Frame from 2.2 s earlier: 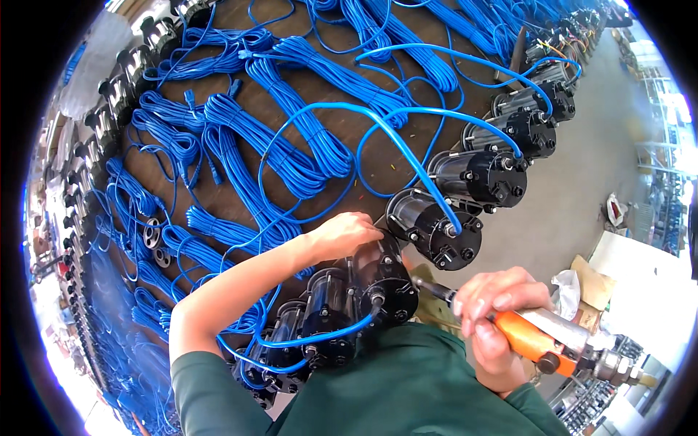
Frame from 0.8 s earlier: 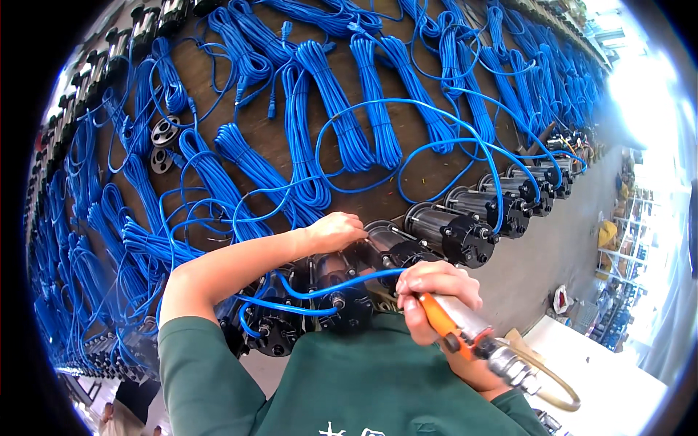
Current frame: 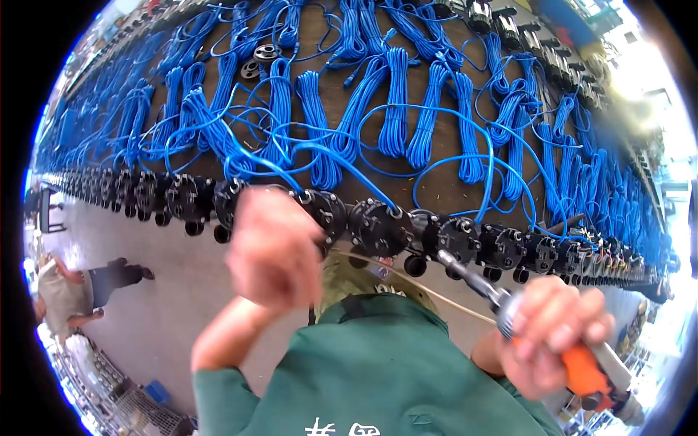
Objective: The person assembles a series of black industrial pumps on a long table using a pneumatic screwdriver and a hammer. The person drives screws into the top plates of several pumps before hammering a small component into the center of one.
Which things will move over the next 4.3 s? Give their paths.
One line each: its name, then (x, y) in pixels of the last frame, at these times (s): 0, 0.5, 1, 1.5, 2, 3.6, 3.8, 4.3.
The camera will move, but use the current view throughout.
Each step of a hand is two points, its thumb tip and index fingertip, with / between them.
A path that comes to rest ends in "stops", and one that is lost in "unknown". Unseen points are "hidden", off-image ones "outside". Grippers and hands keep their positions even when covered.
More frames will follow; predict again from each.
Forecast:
orange pneumatic screwdriver: (567, 358) (523, 328) (479, 299) (451, 276) (452, 260) (457, 197) (430, 186) (489, 226)
left hand: (335, 208)/(337, 204) (383, 243)/(395, 247) (390, 240)/(395, 241) (387, 242)/(394, 244) (393, 246)/(353, 216) (381, 240)/(354, 227) (381, 234)/(353, 225) (381, 234)/(352, 228)
right hand: (527, 350)/(587, 322) (490, 320)/(510, 287) (457, 288)/(457, 251) (419, 266)/(421, 252) (417, 255)/(415, 238) (422, 200)/(423, 184) (406, 199)/(405, 185) (459, 230)/(467, 208)

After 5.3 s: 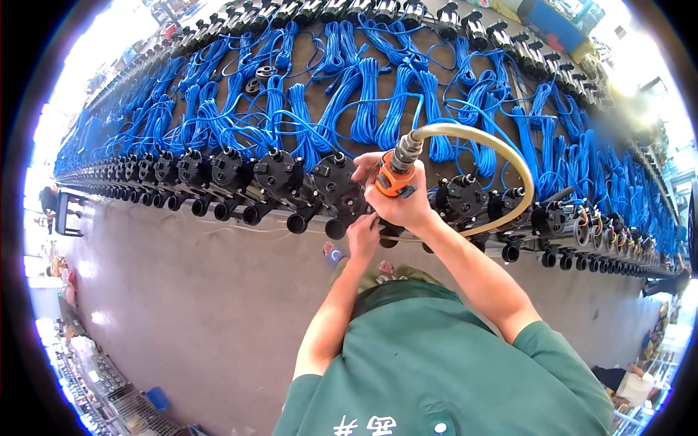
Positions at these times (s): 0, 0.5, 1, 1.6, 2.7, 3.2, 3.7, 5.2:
orange pneumatic screwdriver: (396, 174) (544, 225) (510, 192) (461, 178) (402, 157) (413, 156) (502, 166) (462, 195)
left hand: (376, 220)/(376, 215) (372, 151)/(373, 151) (396, 203)/(407, 206) (395, 209)/(400, 208) (375, 206)/(376, 203) (374, 195)/(375, 193) (343, 177)/(342, 178) (410, 224)/(415, 224)
right hand: (367, 187)/(358, 167) (514, 215)/(535, 194) (480, 184)/(499, 176) (438, 166)/(450, 158) (385, 150)/(389, 138) (386, 151)/(386, 136) (446, 163)/(454, 121) (436, 196)/(436, 175)

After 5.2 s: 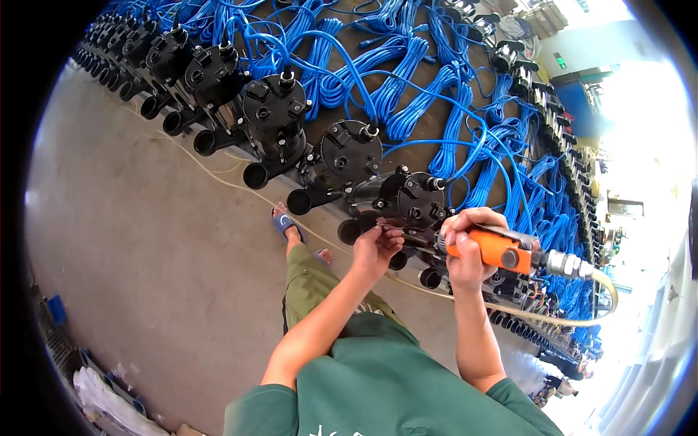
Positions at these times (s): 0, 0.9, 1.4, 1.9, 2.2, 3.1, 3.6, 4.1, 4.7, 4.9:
orange pneumatic screwdriver: (493, 249) (460, 206) (474, 159) (506, 194) (511, 184) (528, 239) (495, 254) (543, 309) (555, 309) (558, 289)
black pump with blue cable: (406, 202) (398, 204) (404, 204) (394, 197) (387, 190) (401, 198) stops
left hand: (380, 226)/(386, 229) (393, 232)/(373, 185) (392, 239)/(382, 179) (382, 225)/(369, 184) (371, 217)/(351, 184) (384, 238)/(382, 224) (387, 234)/(387, 228) (409, 240)/(413, 231) (417, 213)/(427, 223) (415, 217)/(425, 230)
right hand: (462, 234)/(476, 212) (414, 192)/(421, 159) (437, 142)/(450, 117) (483, 178)/(495, 164) (486, 173)/(505, 155) (502, 219)/(522, 195) (469, 242)/(480, 225) (523, 281)/(543, 265) (535, 289)/(548, 287) (536, 269)/(551, 266)

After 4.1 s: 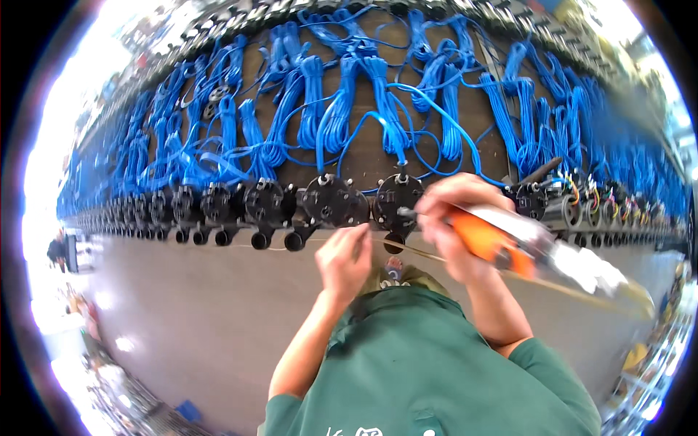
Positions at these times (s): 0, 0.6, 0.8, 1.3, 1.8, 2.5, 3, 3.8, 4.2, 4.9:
orange pneumatic screwdriver: (485, 238) (526, 225) (510, 197) (465, 180) (459, 154) (399, 177) (562, 234) (533, 267) (512, 234) (470, 218)
left hand: (363, 228)/(361, 220) (395, 194)/(411, 195) (397, 198)/(413, 203) (396, 202)/(410, 203) (375, 202)/(382, 201) (379, 206)/(386, 203) (310, 151)/(302, 149) (425, 224)/(428, 220) (423, 226)/(424, 223) (427, 234)/(422, 236)
right hand: (433, 219)/(433, 189) (490, 211)/(511, 199) (477, 188)/(497, 172) (439, 165)/(453, 152) (428, 168)/(455, 138) (382, 168)/(383, 146) (509, 233)/(560, 195) (517, 263)/(522, 219) (492, 229)/(497, 187) (441, 213)/(439, 190)

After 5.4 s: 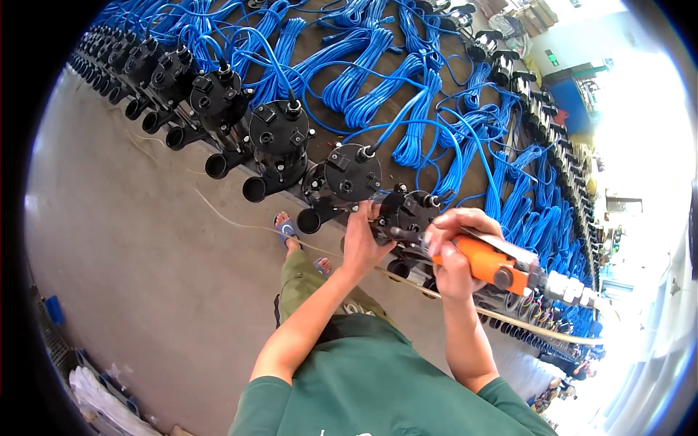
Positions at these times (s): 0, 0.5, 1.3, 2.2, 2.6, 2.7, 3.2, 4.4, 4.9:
orange pneumatic screwdriver: (482, 261) (484, 191) (493, 206) (498, 277) (479, 266) (493, 284) (545, 320) (537, 271) (514, 252)
left hand: (393, 241)/(369, 200) (395, 247)/(378, 192) (385, 255)/(378, 246) (391, 250)/(391, 244) (389, 251)/(389, 246) (395, 256)/(396, 250) (424, 207)/(425, 206) (397, 227)/(402, 226) (393, 226)/(398, 227)
right hand: (443, 242)/(456, 211) (449, 174)/(462, 147) (468, 194)/(479, 182) (471, 265)/(488, 242) (456, 259)/(467, 239) (477, 268)/(491, 251) (529, 300)/(543, 294) (516, 253)/(530, 244) (489, 227)/(502, 216)

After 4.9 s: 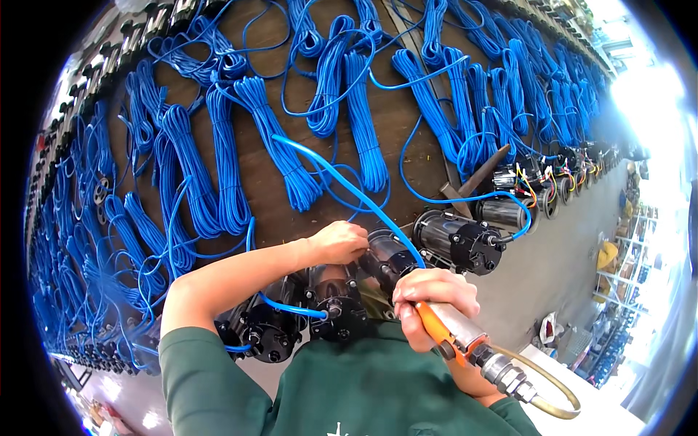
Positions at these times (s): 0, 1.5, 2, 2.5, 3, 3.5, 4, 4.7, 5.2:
orange pneumatic screwdriver: (447, 328) (533, 328) (522, 308) (509, 309) (487, 327) (448, 290) (532, 255) (494, 250) (517, 284)
black pump with blue cable: (393, 262) (393, 262) (393, 262) (393, 262) (404, 272) (410, 272) (407, 281) (418, 301) (436, 329)
left hand: (358, 252)/(363, 247) (404, 254)/(410, 252) (404, 252)/(411, 250) (404, 251)/(408, 249) (416, 259)/(360, 267) (415, 258)/(363, 246) (402, 256)/(366, 249) (402, 258)/(367, 268) (421, 244)/(414, 238)
right hand: (406, 300)/(409, 291) (514, 322)/(513, 303) (498, 303)/(501, 283) (477, 304)/(480, 295) (445, 330)/(436, 324) (405, 293)/(392, 279) (481, 265)/(488, 250) (453, 280)/(449, 271) (483, 296)/(483, 288)

